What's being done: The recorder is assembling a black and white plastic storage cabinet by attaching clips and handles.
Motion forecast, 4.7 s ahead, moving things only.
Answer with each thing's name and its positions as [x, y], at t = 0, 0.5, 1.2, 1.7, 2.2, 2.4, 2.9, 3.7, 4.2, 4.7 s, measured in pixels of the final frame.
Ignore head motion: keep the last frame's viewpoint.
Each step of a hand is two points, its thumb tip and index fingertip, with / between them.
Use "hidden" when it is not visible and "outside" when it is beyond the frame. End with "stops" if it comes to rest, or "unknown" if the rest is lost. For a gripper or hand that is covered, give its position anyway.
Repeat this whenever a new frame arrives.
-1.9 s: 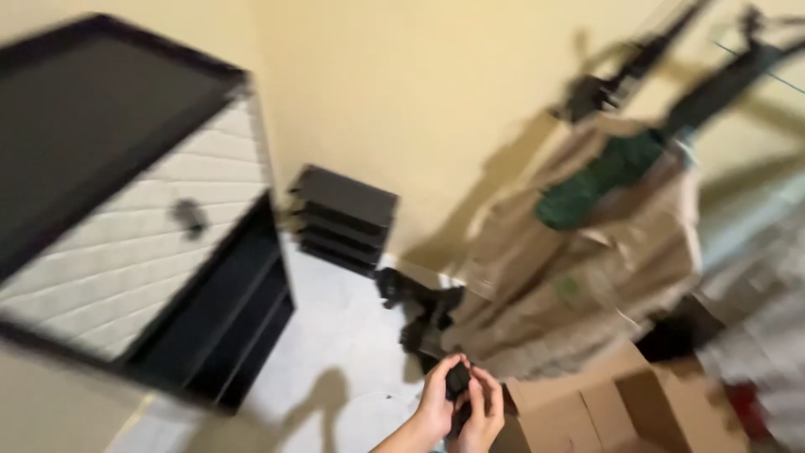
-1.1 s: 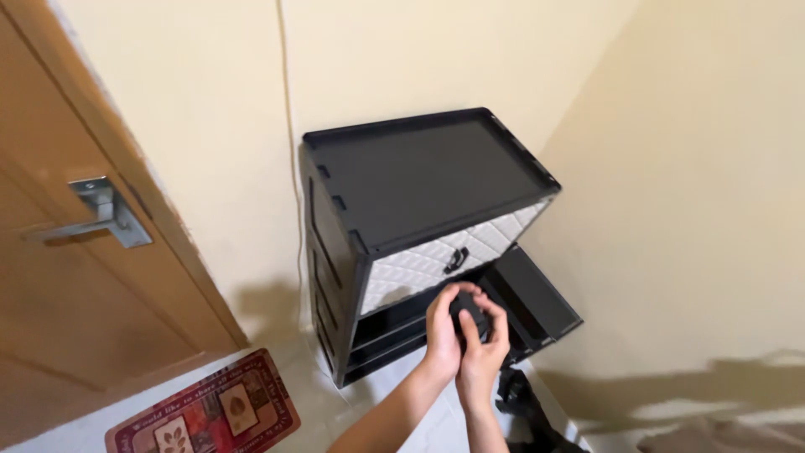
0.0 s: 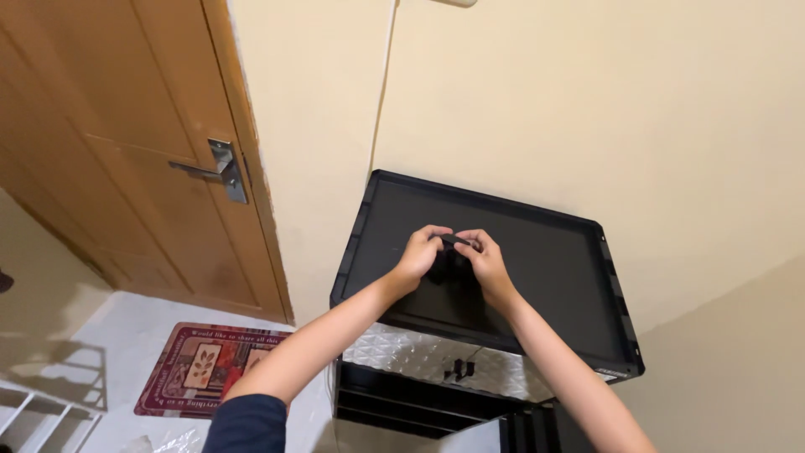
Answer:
small black plastic clip: hidden [461, 245] [378, 198] [369, 196] [367, 199] stops
small black plastic clip: hidden hidden hidden hidden hidden hidden hidden hidden [428, 251] [395, 206]
left hand: [439, 244]/[451, 232] [428, 241]/[440, 207] [375, 200]/[382, 176] [362, 201]/[363, 199] [370, 202]/[368, 204] [370, 203]/[367, 204] [365, 207]/[367, 207] [360, 209]/[361, 205] [360, 205]/[362, 206] [353, 211]/[358, 211]
right hand: [459, 244]/[457, 237] [463, 248]/[464, 241] [375, 215]/[379, 187] [376, 213]/[376, 195] [373, 213]/[372, 200] [377, 206]/[370, 199] [385, 207]/[372, 201] [388, 207]/[376, 198] [426, 260]/[423, 247] [397, 208]/[389, 198]

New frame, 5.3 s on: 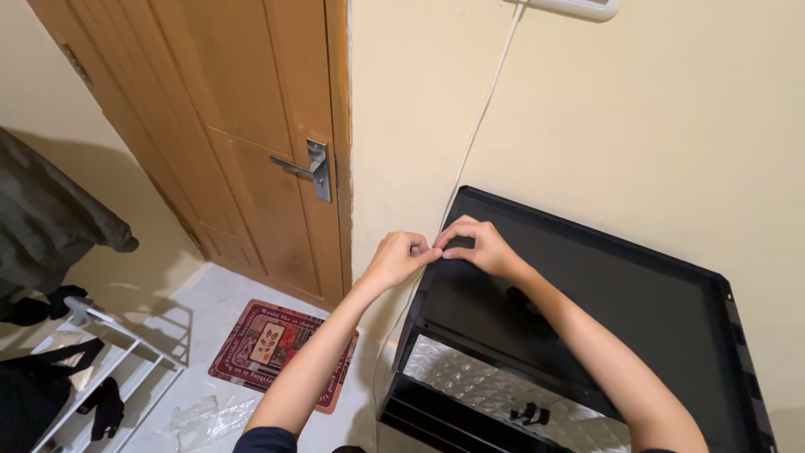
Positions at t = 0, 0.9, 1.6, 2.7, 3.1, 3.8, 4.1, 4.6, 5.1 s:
black plastic corner clip: hidden hidden hidden hidden hidden hidden hidden [461, 303] [429, 289]
left hand: [439, 253]/[422, 260] [436, 257]/[423, 258] [436, 260]/[434, 252] [435, 258]/[428, 250] [418, 261]/[418, 263] [450, 260]/[452, 254] [442, 245]/[445, 242] [419, 265]/[422, 263] [423, 302]/[422, 286]
right hand: [444, 256]/[440, 245] [441, 267]/[440, 253] [444, 269]/[447, 264] [510, 291]/[506, 284] [517, 303]/[510, 289] [461, 242]/[459, 239] [477, 284]/[475, 281] [469, 313]/[467, 296] [438, 300]/[441, 285]

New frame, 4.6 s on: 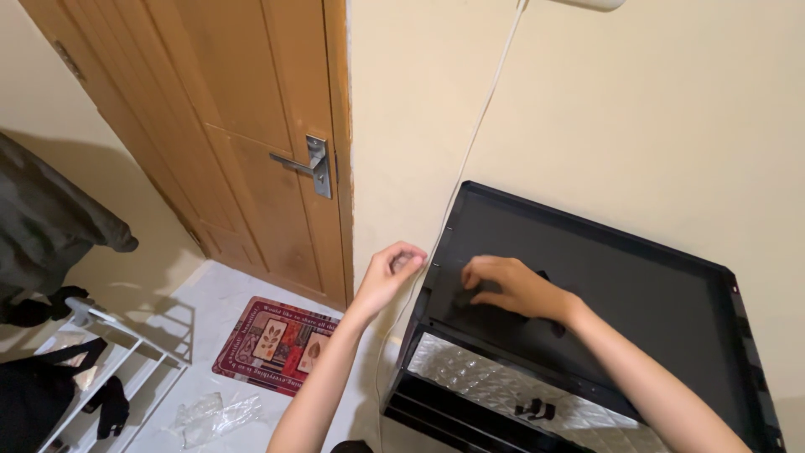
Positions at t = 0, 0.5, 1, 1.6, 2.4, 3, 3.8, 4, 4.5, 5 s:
black plastic corner clip: [465, 297] [433, 284] [434, 271] [451, 221] [487, 211] [750, 278] [700, 256] [704, 256] [721, 261] [714, 260]
left hand: [422, 260]/[425, 257] [427, 296]/[426, 280] [429, 281]/[426, 268] [445, 230]/[442, 216] [487, 225]/[484, 209] [666, 262]/[667, 247] [691, 252]/[693, 248] [698, 249]/[693, 249] [703, 257]/[691, 254] [697, 262]/[701, 255]
right hand: [473, 307]/[471, 289] [443, 294]/[445, 280] [445, 283]/[448, 269] [468, 226]/[462, 217] [496, 202]/[497, 197] [749, 276]/[757, 269] [691, 259]/[695, 255] [695, 257]/[696, 254] [717, 277]/[720, 262] [713, 278]/[714, 263]

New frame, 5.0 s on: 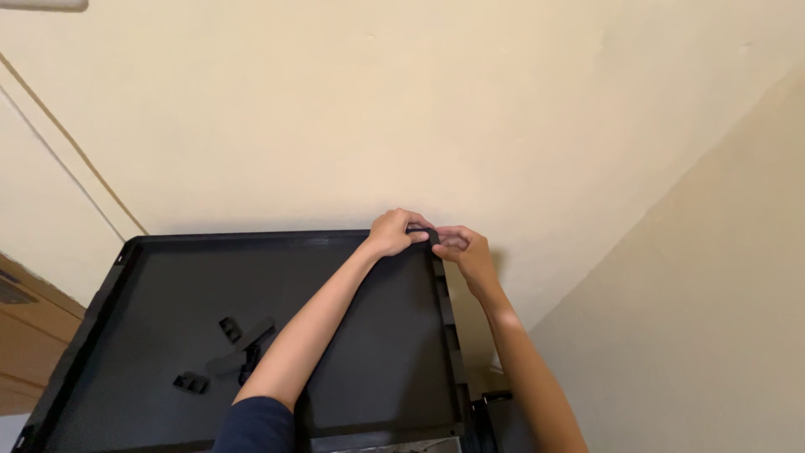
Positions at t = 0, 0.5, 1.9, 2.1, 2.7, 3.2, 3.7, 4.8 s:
black plastic corner clip: [428, 234] [430, 237] [414, 247] stops
small black plastic clip: hidden hidden hidden hidden [240, 347] [202, 318] [131, 325] [452, 341]
left hand: [427, 236]/[430, 227] [435, 243]/[430, 232] [356, 218]/[352, 209] [274, 260]/[271, 247] [184, 351]/[190, 334] [78, 304]/[86, 299] [35, 341]/[43, 336] [333, 380]/[332, 367]
right hand: [435, 249]/[435, 233] [437, 248]/[439, 232] [425, 240]/[426, 234] [324, 295]/[322, 287] [239, 363]/[239, 346] [205, 340]/[193, 314] [133, 325]/[130, 303] [455, 343]/[452, 320]

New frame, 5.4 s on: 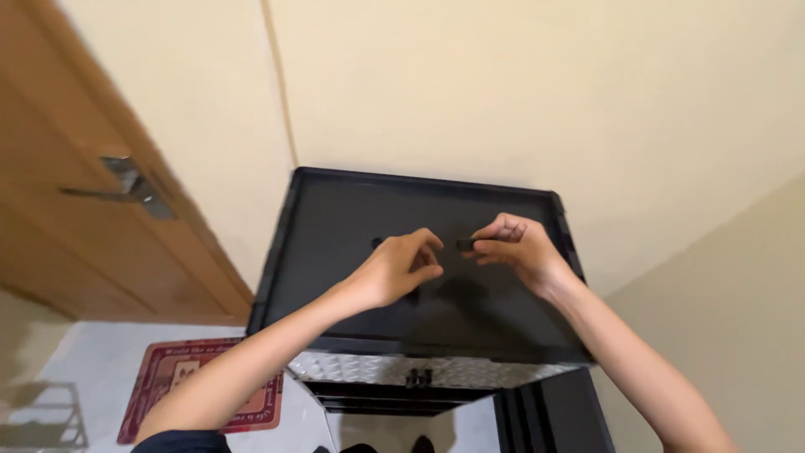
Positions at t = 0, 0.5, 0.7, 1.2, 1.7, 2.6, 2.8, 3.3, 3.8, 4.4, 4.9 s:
small black plastic clip: [467, 244] [321, 268] [280, 283] [259, 305] [257, 305] [254, 317] [253, 316] [249, 310] [249, 310] hidden hidden
black plastic corner clip: [404, 298] [404, 298] [404, 298] [404, 298] [404, 298] [404, 298] [404, 298] [404, 298] [369, 288] [335, 273] [309, 289]
left hand: [439, 269]/[437, 249] [320, 253]/[322, 252] [283, 263]/[284, 262] [261, 314]/[260, 302] [261, 316]/[257, 302] [267, 326]/[253, 315] [265, 323]/[251, 321] [257, 323]/[244, 322] [250, 319]/[241, 320] [253, 320]/[244, 311] [299, 315]/[288, 302]
right hand: [482, 243]/[481, 237] [332, 265]/[336, 260] [292, 276]/[292, 258] [275, 295]/[279, 285] [273, 297]/[282, 291] [264, 315]/[247, 300] [268, 312]/[246, 301] [292, 265]/[275, 246] [380, 309]/[347, 281] [339, 279]/[328, 260] [321, 295]/[307, 272]

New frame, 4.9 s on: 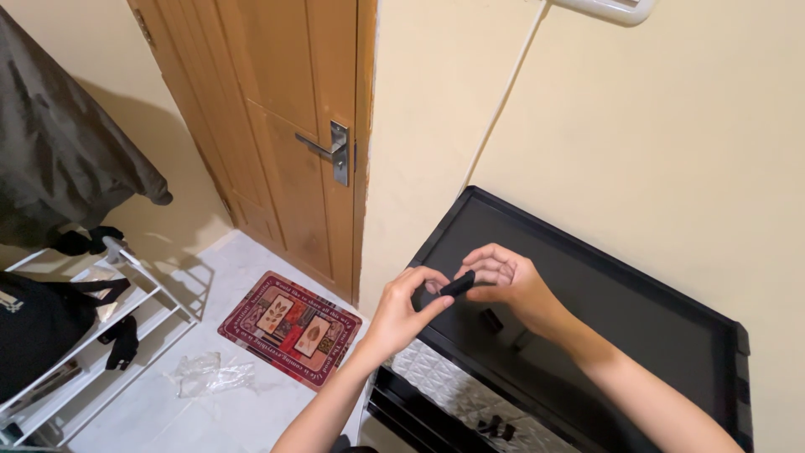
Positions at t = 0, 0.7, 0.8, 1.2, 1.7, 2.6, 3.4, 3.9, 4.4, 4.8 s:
black plastic corner clip: [457, 284] [473, 289] [475, 287] [496, 184] [485, 189] [475, 194] [480, 196] [473, 198] [474, 194] [546, 202]
small black plastic clip: [491, 321] [491, 321] [491, 321] [491, 321] [491, 321] [491, 321] [491, 321] [544, 346] [649, 360] [768, 421]
left hand: [449, 301]/[444, 285] [455, 302]/[462, 288] [460, 300]/[461, 285] [450, 210]/[445, 202] [472, 198]/[470, 195] [466, 199]/[462, 200] [475, 208]/[463, 195] [474, 207]/[463, 196] [475, 202]/[462, 196] [537, 208]/[538, 195]
right hand: [471, 294]/[467, 269] [486, 284]/[478, 274] [487, 280]/[479, 269] [507, 181]/[507, 173] [489, 182]/[487, 179] [480, 190]/[479, 183] [496, 206]/[497, 199] [550, 371]/[536, 349] [628, 375]/[638, 361] [738, 431]/[742, 421]

